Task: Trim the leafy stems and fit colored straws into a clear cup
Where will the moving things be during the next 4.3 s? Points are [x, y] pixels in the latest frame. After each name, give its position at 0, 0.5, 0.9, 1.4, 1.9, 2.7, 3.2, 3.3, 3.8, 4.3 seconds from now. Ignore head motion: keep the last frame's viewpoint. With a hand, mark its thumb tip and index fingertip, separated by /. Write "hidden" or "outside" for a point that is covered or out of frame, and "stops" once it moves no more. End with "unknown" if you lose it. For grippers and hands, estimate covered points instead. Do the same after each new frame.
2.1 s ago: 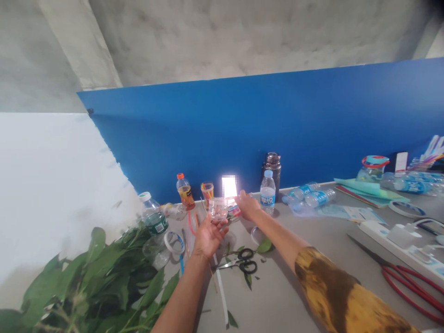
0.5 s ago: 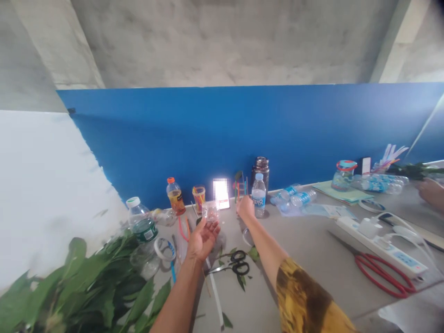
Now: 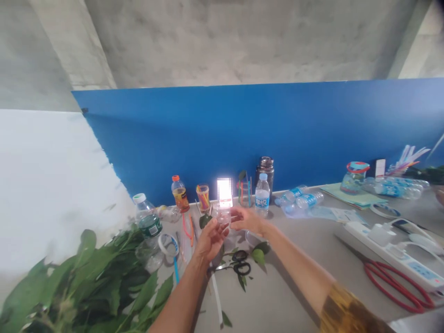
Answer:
clear cut-bottle cup: [223, 218] [229, 221] [229, 225] [230, 230] [230, 234] [231, 229] hidden hidden hidden [234, 235]
white tape roll: [253, 238] [253, 238] [253, 238] [254, 238] [256, 227] [255, 222] [252, 230] [251, 230] [260, 227] [263, 234]
left hand: [218, 218]/[219, 215] [220, 223]/[229, 214] [229, 223]/[228, 215] [232, 230]/[232, 220] [231, 232]/[226, 219] [228, 241]/[225, 217] [242, 232]/[242, 225] [241, 232]/[241, 229] [239, 231]/[240, 233] [241, 234]/[242, 237]
right hand: [227, 226]/[224, 213] [230, 226]/[227, 213] [231, 230]/[230, 217] [254, 229]/[249, 225] [252, 217]/[250, 218] [253, 212]/[249, 212] [245, 218]/[240, 220] [245, 219]/[240, 220] [257, 219]/[252, 220] [266, 229]/[261, 228]

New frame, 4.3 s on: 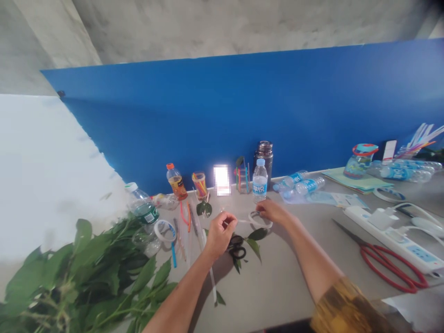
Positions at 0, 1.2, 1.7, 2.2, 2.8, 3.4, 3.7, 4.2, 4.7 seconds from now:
white tape roll: [260, 219] [257, 223] [256, 225] [256, 225] [256, 225] [256, 225] [256, 225] [253, 221] [249, 214]
left hand: [236, 221]/[237, 223] [231, 223]/[222, 208] [235, 220]/[229, 209] [234, 221]/[229, 209] [233, 216]/[230, 213] [230, 215]/[227, 212] [230, 214]/[225, 211] [227, 213]/[222, 208] [225, 211]/[222, 206]
right hand: [263, 215]/[258, 214] [242, 216]/[243, 220] [240, 218]/[241, 222] [239, 219]/[241, 224] [237, 218]/[242, 225] [234, 218]/[241, 225] [234, 216]/[240, 223] [243, 209]/[241, 211] [250, 226]/[257, 227]

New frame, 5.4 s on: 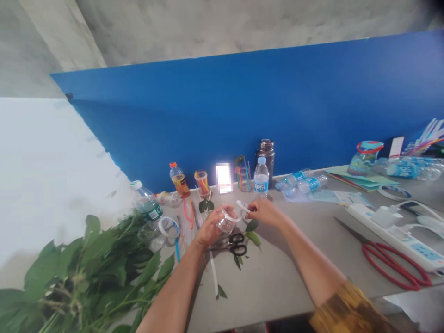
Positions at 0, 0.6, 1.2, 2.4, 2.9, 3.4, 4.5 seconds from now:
clear cut-bottle cup: [226, 221] [229, 220] [229, 219] [229, 224] [229, 226] [228, 229] [230, 235]
white tape roll: [245, 208] [240, 205] [240, 204] [238, 198] [233, 197] [228, 207] [222, 207]
left hand: [226, 214]/[232, 209] [226, 216]/[231, 210] [225, 214]/[234, 208] [226, 211]/[234, 219] [225, 211]/[234, 225] [222, 208]/[235, 231] [233, 225]/[240, 217]
right hand: [247, 217]/[252, 218] [243, 215]/[249, 217] [243, 214]/[245, 215] [244, 213]/[237, 211] [240, 211]/[232, 209] [238, 215]/[226, 208] [237, 211]/[226, 208]

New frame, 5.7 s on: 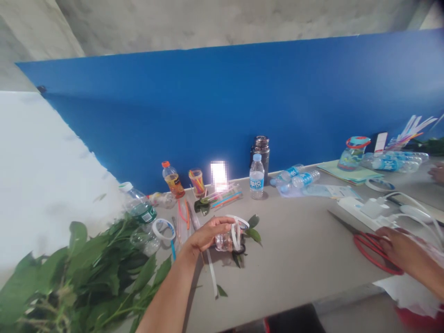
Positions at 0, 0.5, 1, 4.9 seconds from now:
white tape roll: [237, 222] [237, 223] [237, 224] [266, 207]
left hand: [231, 227]/[236, 223] [224, 220]/[235, 228] [223, 221]/[235, 231] unknown

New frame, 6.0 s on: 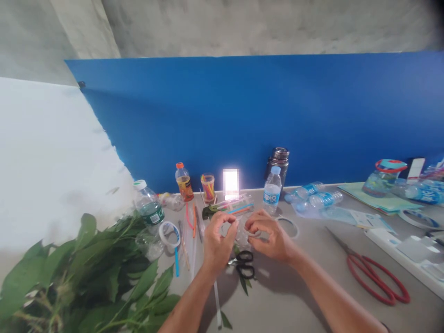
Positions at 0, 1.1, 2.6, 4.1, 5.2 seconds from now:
clear cut-bottle cup: [240, 233] [250, 239] [252, 235] stops
left hand: [235, 222]/[236, 225] [228, 216]/[225, 222] [238, 229]/[242, 234] [238, 225]/[239, 220] [248, 238]/[248, 217]
right hand: [250, 237]/[254, 242] [257, 241]/[266, 245] [251, 235]/[259, 239] [247, 237]/[250, 239] [247, 249]/[252, 250]

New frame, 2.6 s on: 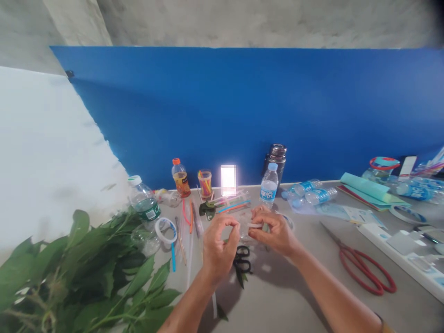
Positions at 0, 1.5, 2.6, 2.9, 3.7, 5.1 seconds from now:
clear cut-bottle cup: [248, 230] [245, 227] [245, 230] [244, 232] [244, 227] [240, 223]
left hand: [235, 225]/[239, 230] [235, 221]/[236, 216] [245, 234]/[245, 213] [242, 235]/[244, 215] [243, 233]/[238, 213] [228, 218]/[230, 220]
right hand: [248, 231]/[256, 234] [244, 233]/[246, 234] [244, 244]/[249, 246] [242, 246]/[247, 245] [242, 243]/[234, 217] unknown

